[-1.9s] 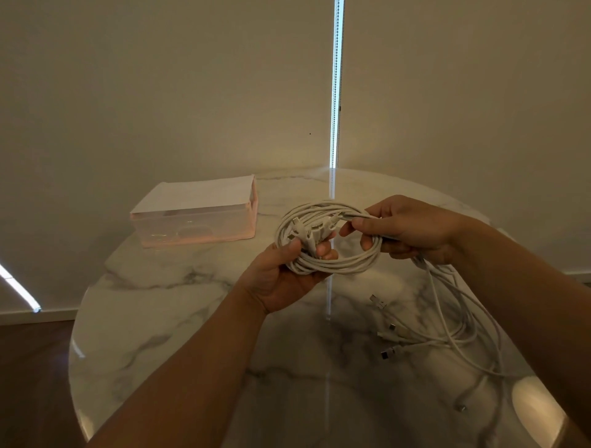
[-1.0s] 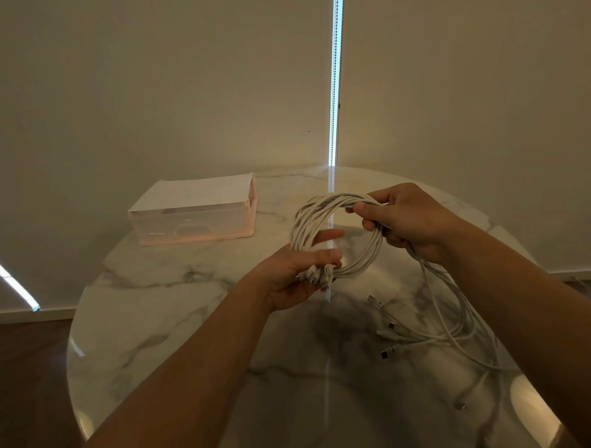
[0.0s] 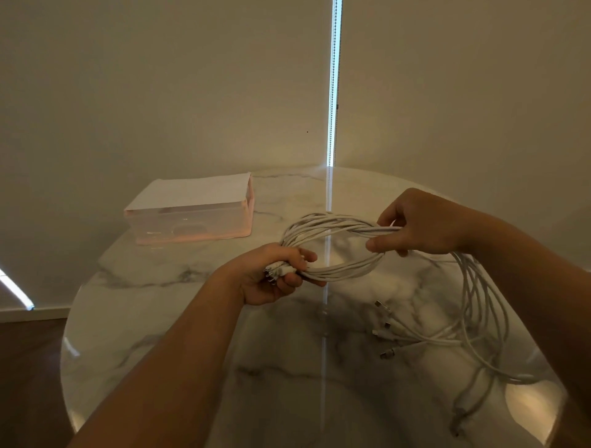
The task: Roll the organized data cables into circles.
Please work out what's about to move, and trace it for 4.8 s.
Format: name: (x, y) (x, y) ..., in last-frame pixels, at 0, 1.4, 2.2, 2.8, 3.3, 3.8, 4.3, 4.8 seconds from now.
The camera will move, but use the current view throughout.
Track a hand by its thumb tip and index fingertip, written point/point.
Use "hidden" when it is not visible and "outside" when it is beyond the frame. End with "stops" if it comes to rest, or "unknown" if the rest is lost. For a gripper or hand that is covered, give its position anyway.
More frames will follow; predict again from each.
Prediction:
bundle of white data cables: (334, 246) (351, 257) (332, 237) (309, 213) (300, 204) (303, 216) (299, 218) (313, 222)
left hand: (305, 270)/(314, 260) (327, 281)/(333, 279) (306, 260)/(298, 249) (288, 240)/(273, 229) (283, 233)/(267, 220) (299, 245)/(285, 232) (307, 255)/(306, 236) (312, 261)/(309, 249)
right hand: (364, 244)/(384, 250) (315, 226)/(326, 233) (363, 247)/(368, 245) (386, 227)/(379, 212) (362, 206)/(345, 203) (338, 226)/(342, 242) (316, 210)/(322, 217) (330, 217)/(326, 219)

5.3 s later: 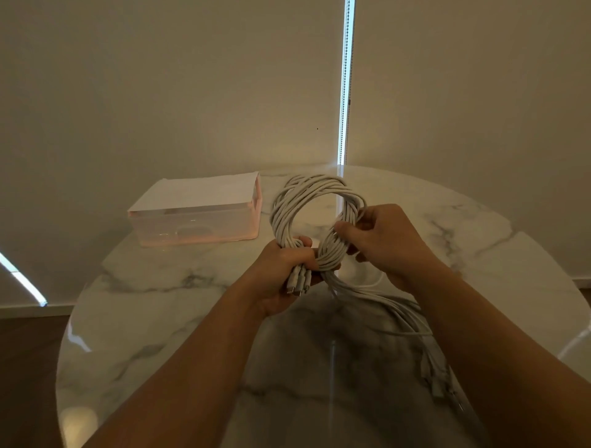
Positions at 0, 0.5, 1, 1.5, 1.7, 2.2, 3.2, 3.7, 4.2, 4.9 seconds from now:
bundle of white data cables: (319, 229) (315, 228) (317, 224) (312, 226) (312, 227) (320, 227) (313, 233) (327, 249) (331, 248) (329, 243)
left hand: (319, 268)/(315, 255) (318, 268)/(343, 258) (320, 264)/(334, 258) (312, 261)/(325, 253) (311, 261)/(328, 254) (319, 261)/(345, 249) (319, 265)/(332, 260) (320, 273)/(320, 272) (321, 280)/(319, 279) (320, 278)/(323, 268)
right hand: (336, 227)/(339, 235) (337, 240)/(328, 242) (334, 224)/(344, 221) (323, 224)/(352, 235) (324, 237)/(328, 251) (333, 233)/(325, 233) (320, 242)/(314, 234) (345, 256)/(357, 263) (339, 253)/(340, 263) (338, 251)/(322, 239)

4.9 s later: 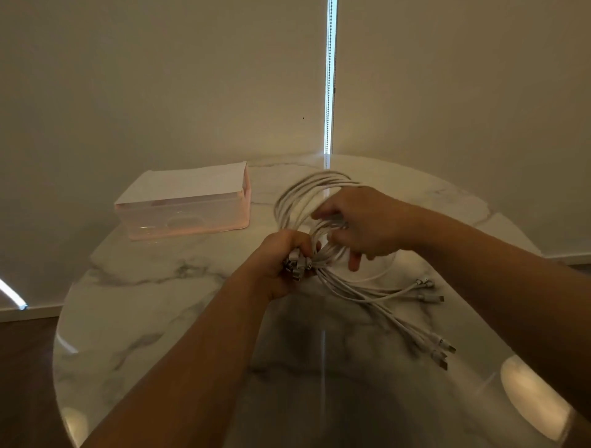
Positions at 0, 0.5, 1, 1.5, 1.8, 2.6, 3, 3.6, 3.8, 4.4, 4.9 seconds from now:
bundle of white data cables: (321, 227) (310, 223) (308, 225) (316, 217) (315, 213) (313, 217) (312, 218) (308, 218) (307, 215) (309, 218) (314, 218)
left hand: (314, 261)/(316, 251) (302, 255)/(319, 246) (307, 255)/(331, 241) (312, 232)/(300, 212) (308, 208)/(302, 204) (284, 202)/(293, 205) (285, 200)/(292, 205) (283, 199)/(289, 214) (282, 197)/(296, 212) (284, 199)/(289, 214) (285, 202)/(298, 212)
right hand: (330, 235)/(314, 224) (343, 206)/(355, 175) (314, 220)/(316, 204) (339, 183)/(346, 208) (343, 181)/(348, 204) (335, 186)/(342, 206) (324, 190)/(332, 207) (298, 231)/(324, 220) (298, 229)/(332, 219) (328, 211)/(330, 207) (333, 200)/(326, 207)

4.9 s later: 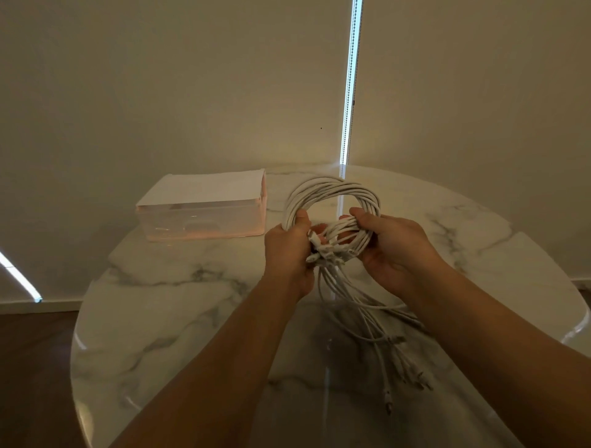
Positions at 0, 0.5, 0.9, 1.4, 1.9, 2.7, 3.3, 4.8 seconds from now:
bundle of white data cables: (332, 229) (330, 230) (325, 232) (331, 239) (335, 241) (290, 221) (297, 212) (340, 220)
left hand: (304, 212)/(316, 222) (302, 215)/(313, 233) (303, 210)/(316, 225) (311, 214)/(321, 225) (309, 215)/(310, 231) (252, 203)/(256, 211) (269, 188)/(272, 207) (339, 221)/(339, 254)
right hand: (353, 212)/(346, 218) (344, 216)/(353, 202) (325, 233)/(325, 220) (346, 239)/(346, 233) (352, 266)/(342, 263) (353, 222)/(346, 220) (352, 207)/(362, 210) (357, 214)/(358, 218)

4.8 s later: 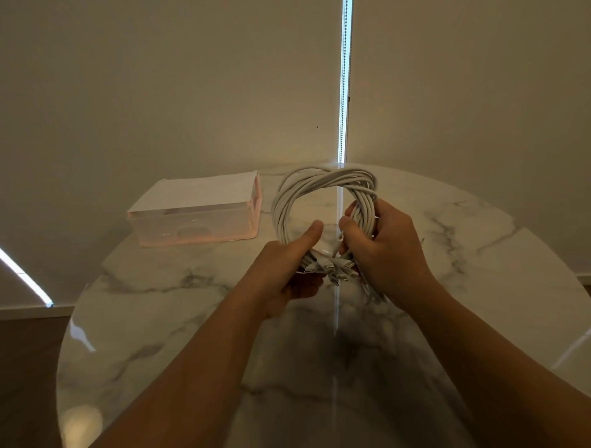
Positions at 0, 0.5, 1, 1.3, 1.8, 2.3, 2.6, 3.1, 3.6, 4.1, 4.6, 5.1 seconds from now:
bundle of white data cables: (325, 222) (329, 216) (326, 212) (328, 213) (332, 212) (319, 217) (321, 212) (277, 196) (277, 187) (296, 199) (321, 215) (291, 204)
left hand: (325, 223)/(326, 257) (309, 219)/(330, 242) (325, 246)/(331, 234) (321, 235)/(332, 225) (307, 212)/(321, 239) (345, 248)/(333, 239) (333, 251)/(337, 254) (302, 226)/(289, 229) (308, 218)/(301, 227) (320, 234)/(318, 243) (332, 257)/(328, 259) (308, 237)/(296, 241)

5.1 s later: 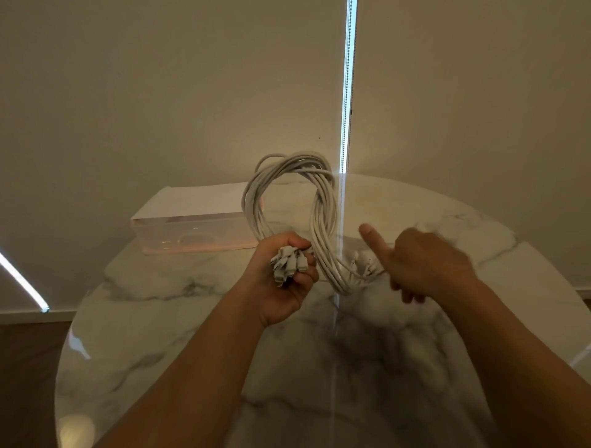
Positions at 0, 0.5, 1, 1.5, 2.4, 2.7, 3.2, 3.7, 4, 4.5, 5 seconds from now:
bundle of white data cables: (295, 216) (327, 231) (327, 235) (320, 237) (319, 236) (318, 234) (319, 237) (301, 229) (296, 224) (288, 210) (287, 181)
left hand: (312, 249)/(300, 252) (336, 257)/(344, 265) (312, 216)/(311, 216) (285, 194)/(301, 226) (322, 221)/(290, 175) (310, 217)/(297, 193) (301, 219)/(307, 230) (286, 202)/(284, 213) (273, 200)/(275, 212) (252, 190)/(257, 210) (260, 166)/(265, 196)
right hand: (360, 224)/(394, 284) (339, 224)/(339, 237) (346, 233)/(349, 250) (332, 234)/(332, 251) (338, 230)/(333, 248) (340, 227)/(332, 242) (338, 228)/(332, 241) (311, 269)/(310, 283) (313, 274)/(325, 286) (312, 246)/(322, 270) (364, 217)/(334, 235)

